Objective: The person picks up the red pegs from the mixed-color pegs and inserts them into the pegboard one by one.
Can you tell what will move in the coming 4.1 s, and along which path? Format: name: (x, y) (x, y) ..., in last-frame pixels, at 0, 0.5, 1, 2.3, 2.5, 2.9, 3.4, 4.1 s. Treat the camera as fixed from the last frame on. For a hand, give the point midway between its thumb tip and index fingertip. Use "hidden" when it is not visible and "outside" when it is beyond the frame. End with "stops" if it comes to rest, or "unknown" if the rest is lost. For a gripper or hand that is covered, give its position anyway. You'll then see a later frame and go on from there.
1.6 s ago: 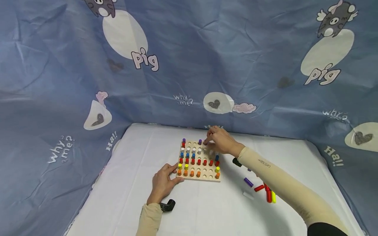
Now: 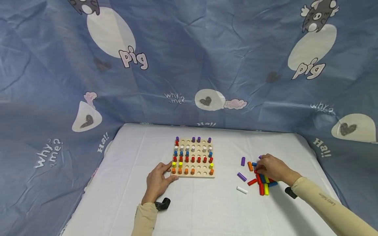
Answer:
red peg: (258, 177) (255, 168) (247, 160) (202, 140) (194, 138) (189, 138) (184, 141) (182, 143)
right hand: (252, 173) (250, 172) (242, 163) (197, 143) (190, 141) (185, 137) (179, 141) (178, 143)

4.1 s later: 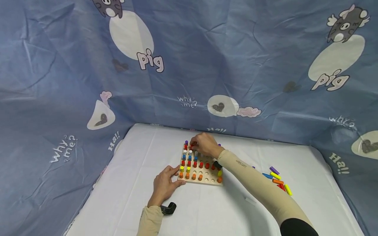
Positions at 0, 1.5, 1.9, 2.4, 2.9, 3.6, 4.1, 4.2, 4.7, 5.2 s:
right hand: (187, 147) (187, 148) (194, 144) (218, 149) (243, 166) (258, 188) (256, 195) (257, 195) (255, 192) (253, 192)

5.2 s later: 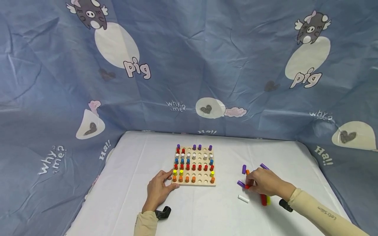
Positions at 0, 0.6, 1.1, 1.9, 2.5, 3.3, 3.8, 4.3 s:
red peg: (249, 185) (246, 180) (233, 168) (217, 153) (198, 145) (190, 146) (189, 150) (189, 150)
right hand: (244, 189) (242, 183) (228, 169) (211, 156) (193, 144) (186, 147) (185, 150) (185, 150)

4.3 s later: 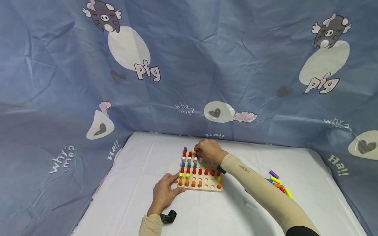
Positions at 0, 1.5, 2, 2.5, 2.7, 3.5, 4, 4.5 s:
right hand: (192, 153) (191, 155) (197, 151) (236, 155) (253, 163) (277, 190) (276, 194) (271, 192)

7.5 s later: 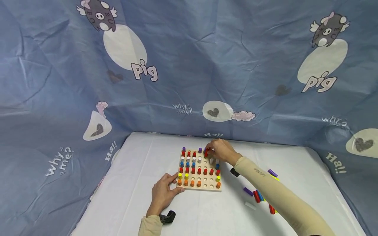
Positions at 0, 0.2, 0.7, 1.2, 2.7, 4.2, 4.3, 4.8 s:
red peg: (281, 193) (281, 193) (281, 193) (281, 193) (281, 193) (281, 193) (280, 192) (276, 183)
right hand: (202, 151) (200, 151) (195, 153) (196, 154) (212, 153) (273, 188) (273, 189) (268, 187)

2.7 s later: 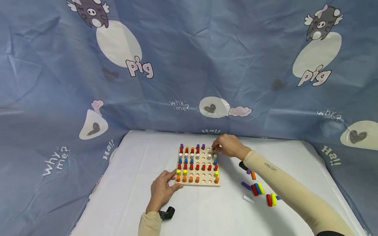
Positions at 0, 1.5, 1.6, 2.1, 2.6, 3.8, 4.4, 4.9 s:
red peg: hidden (278, 187) (277, 186) (273, 177) (263, 163) (213, 146) (205, 150) (204, 151)
right hand: (210, 149) (270, 182) (270, 183) (265, 181) (256, 166) (209, 146) (201, 150) (199, 151)

